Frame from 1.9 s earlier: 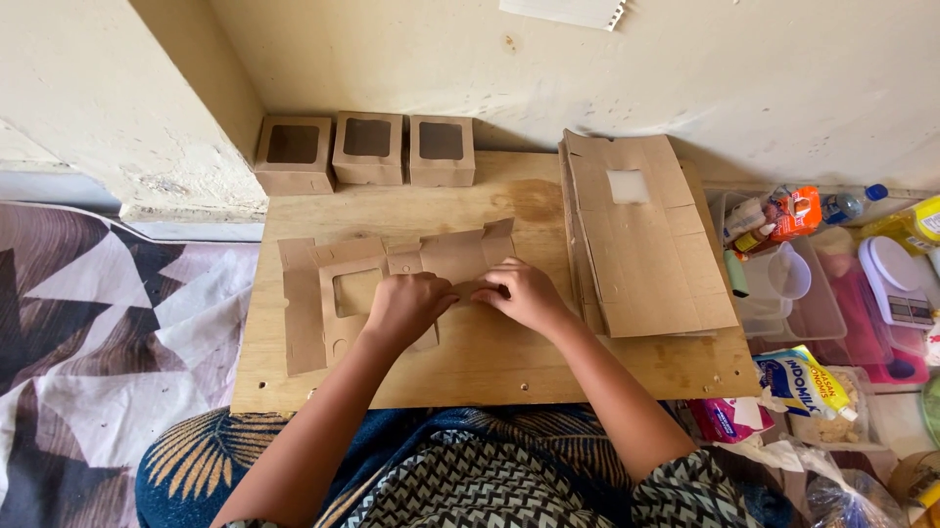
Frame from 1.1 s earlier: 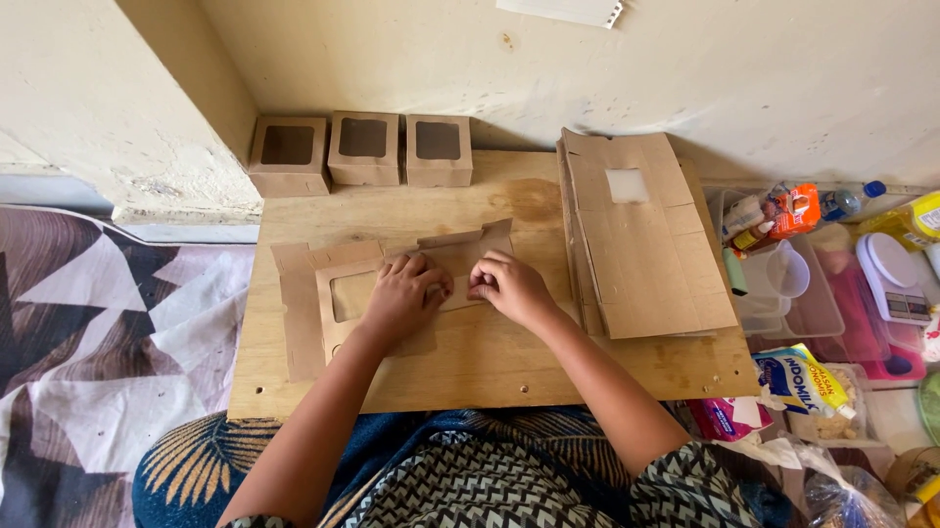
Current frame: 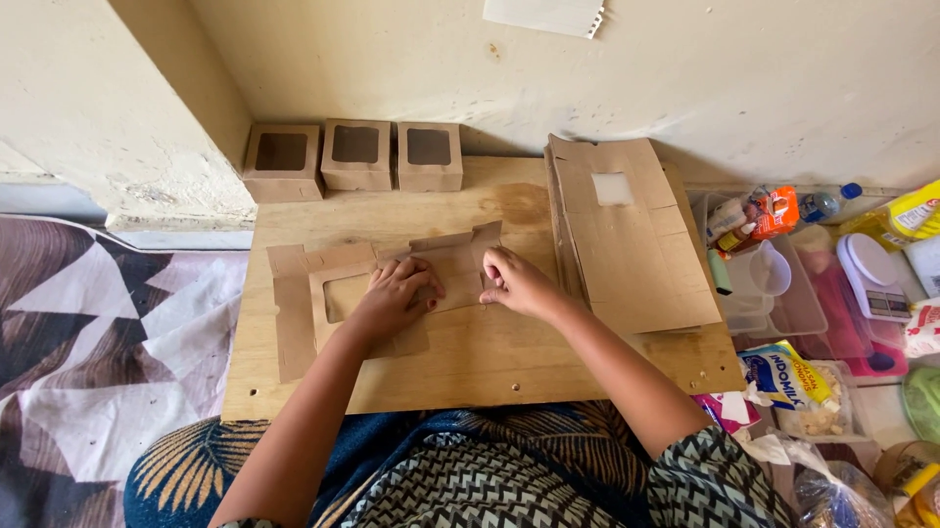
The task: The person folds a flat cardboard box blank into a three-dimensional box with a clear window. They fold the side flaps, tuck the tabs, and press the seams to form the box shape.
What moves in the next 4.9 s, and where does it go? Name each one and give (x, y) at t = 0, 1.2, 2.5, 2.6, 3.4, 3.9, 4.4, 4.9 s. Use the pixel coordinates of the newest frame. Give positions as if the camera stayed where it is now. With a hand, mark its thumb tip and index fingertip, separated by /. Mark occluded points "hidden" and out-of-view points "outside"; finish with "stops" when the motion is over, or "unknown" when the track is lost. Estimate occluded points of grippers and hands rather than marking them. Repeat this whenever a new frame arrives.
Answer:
brown cardboard box blank with window: (383, 289) (387, 289) (389, 292) (389, 294) (403, 298) (417, 287) (427, 284) (439, 285)
left hand: (437, 306)/(435, 287) (428, 292)/(442, 285) (450, 295)/(443, 279) (449, 292)/(441, 279) (452, 290)/(440, 284) (463, 353)/(457, 281) (449, 330)/(453, 300) (465, 357)/(462, 304)
right hand: (481, 302)/(495, 279) (480, 307)/(454, 320) (508, 288)/(493, 286) (511, 276)/(509, 262) (488, 278)/(497, 275) (491, 268)/(502, 273) (520, 297)/(577, 277) (480, 326)/(471, 317)

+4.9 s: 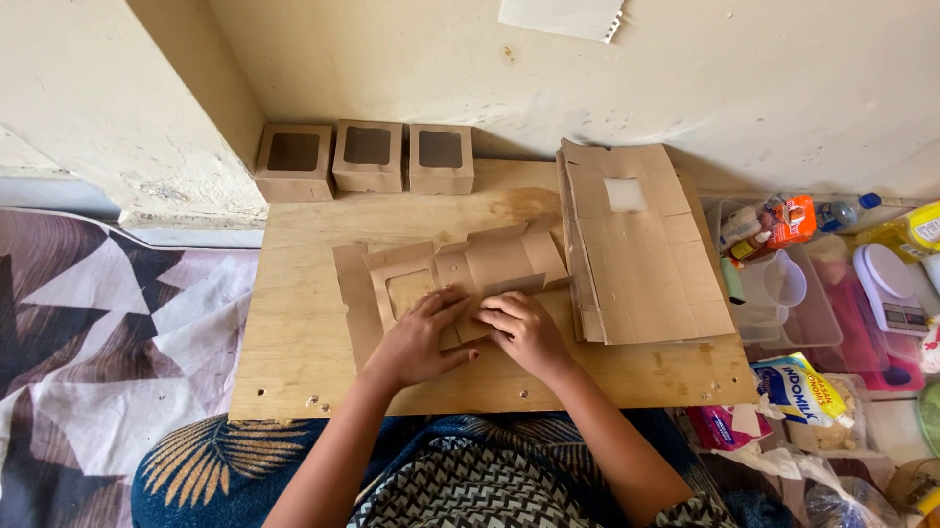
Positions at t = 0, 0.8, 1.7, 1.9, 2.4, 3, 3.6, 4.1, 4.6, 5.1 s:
left hand: (473, 357)/(471, 304) (450, 313)/(448, 274) (447, 313)/(454, 274) stops
right hand: (489, 327)/(480, 317) (462, 292)/(474, 283) (456, 310)/(473, 290) (456, 314)/(472, 291) (459, 312)/(478, 288) (463, 310)/(489, 287) (452, 312)/(479, 295) (471, 309)/(485, 291) (466, 310)/(480, 289) (462, 313)/(469, 288)

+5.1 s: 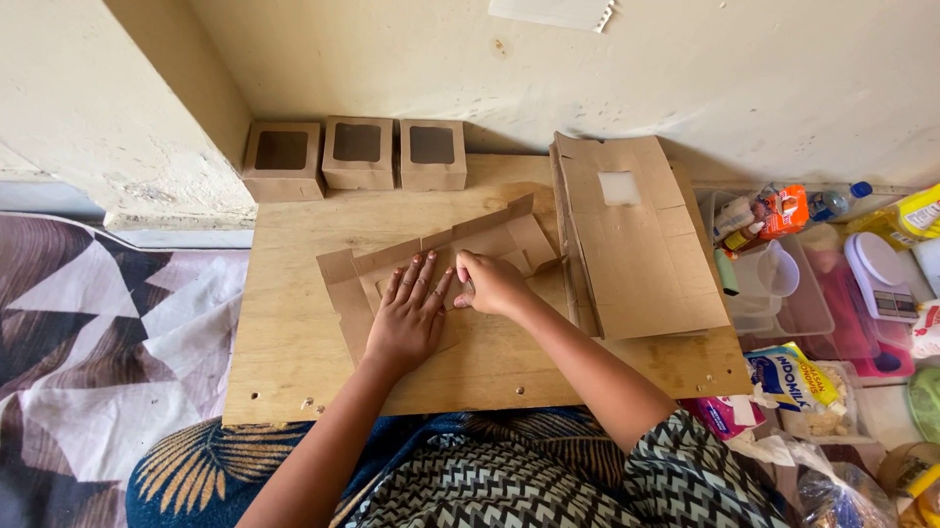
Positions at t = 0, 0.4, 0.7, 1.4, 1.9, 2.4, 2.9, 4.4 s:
brown cardboard box blank with window: (435, 280) (435, 281) (435, 282) (436, 281) (474, 252) (504, 249) stops
left hand: (440, 309)/(452, 270) (440, 311)/(451, 272) (443, 311)/(451, 274) (441, 312)/(444, 270) (461, 351)/(440, 283) (451, 319)/(459, 305) (455, 321)/(456, 310) (447, 288)/(440, 266)
right hand: (459, 309)/(465, 283) (454, 310)/(459, 282) (450, 309)/(454, 278) (498, 271)/(506, 230) (532, 266)/(519, 254) (503, 307)/(504, 275) (482, 318)/(468, 296) (467, 287)/(472, 259)

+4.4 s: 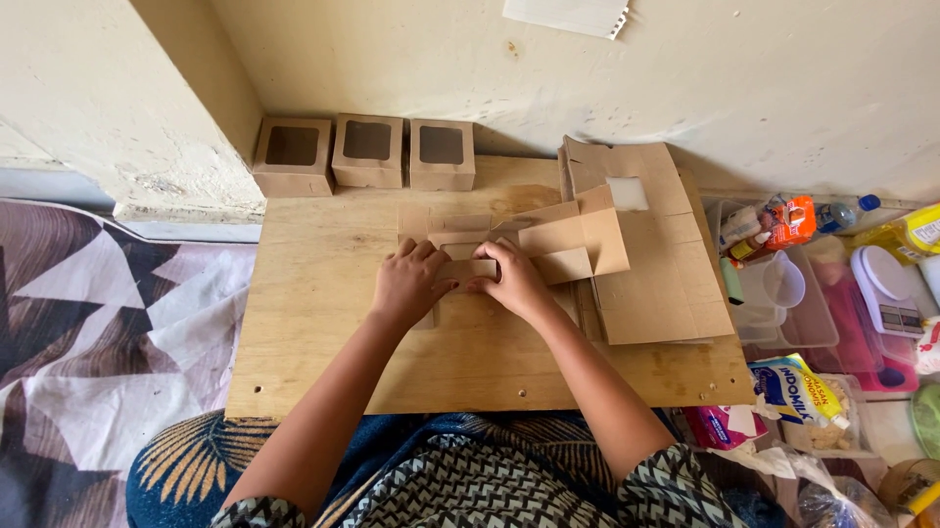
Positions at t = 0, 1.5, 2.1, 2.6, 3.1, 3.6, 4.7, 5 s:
left hand: (450, 287)/(443, 265) (449, 293)/(451, 280) (438, 286)/(452, 273) (439, 287)/(452, 274) (443, 287)/(454, 272) (436, 285)/(454, 274) (451, 295)/(453, 284) (419, 302)/(426, 281)
right hand: (469, 286)/(475, 259) (466, 296)/(482, 267) (487, 284)/(485, 277) (492, 318)/(471, 289) (470, 319)/(445, 297) (494, 311)/(477, 301) (455, 331)/(446, 321) (450, 335)/(446, 322)

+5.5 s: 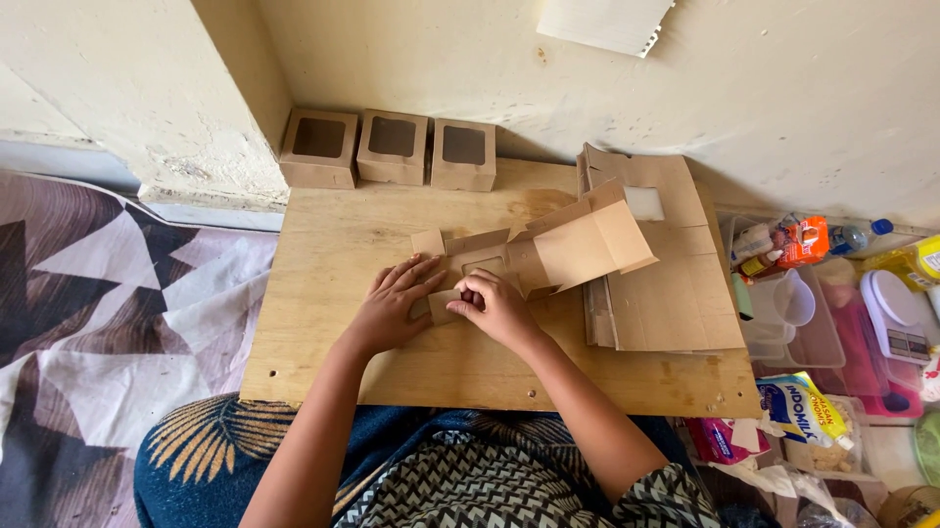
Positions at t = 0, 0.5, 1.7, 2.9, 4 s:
brown cardboard box blank with window: (524, 263) (526, 263) (526, 260) (524, 260) (503, 265)
left hand: (429, 323)/(446, 278) (424, 311)/(442, 271) (444, 323)/(443, 268) (432, 312)/(449, 278) (452, 316)/(449, 316)
right hand: (449, 306)/(457, 295) (449, 309)/(455, 289) (448, 306)/(455, 285) (473, 308)/(468, 296) (471, 310)/(467, 313)

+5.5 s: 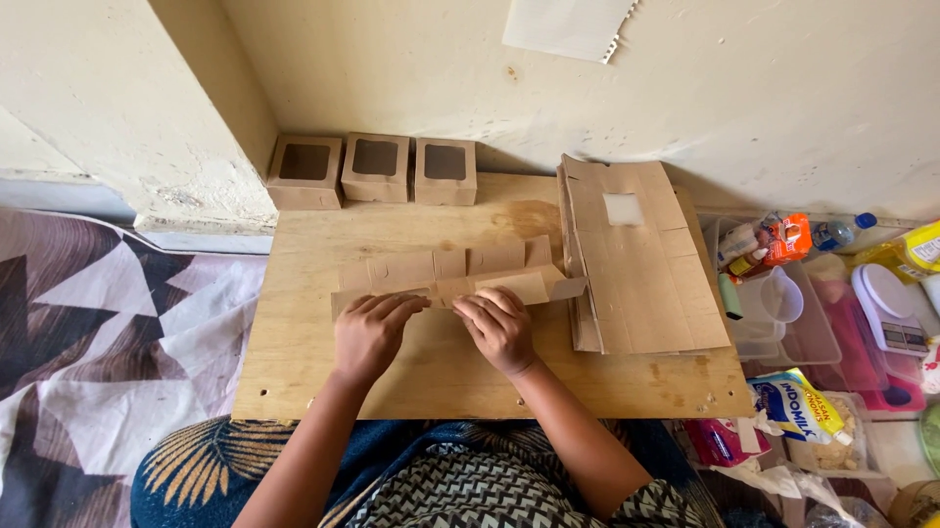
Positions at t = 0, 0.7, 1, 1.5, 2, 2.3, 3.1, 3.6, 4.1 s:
brown cardboard box blank with window: (452, 280) (447, 278) (443, 283) (436, 280) (428, 281) (427, 282) (421, 287) (418, 286) (446, 315)
left hand: (408, 305)/(423, 306) (434, 303)/(445, 302) (441, 313)/(455, 312) (450, 310)/(459, 292) (429, 305)/(448, 303) (443, 303)/(452, 298) (444, 315)/(458, 318) (442, 316)/(456, 315) (452, 340)/(464, 354)
right hand: (456, 305)/(452, 302) (468, 304)/(462, 302) (469, 306)/(462, 308) (476, 305)/(468, 308) (503, 314)/(511, 302) (519, 302)/(512, 295) (517, 311)/(504, 311) (517, 315)/(501, 316) (525, 300)/(519, 277)

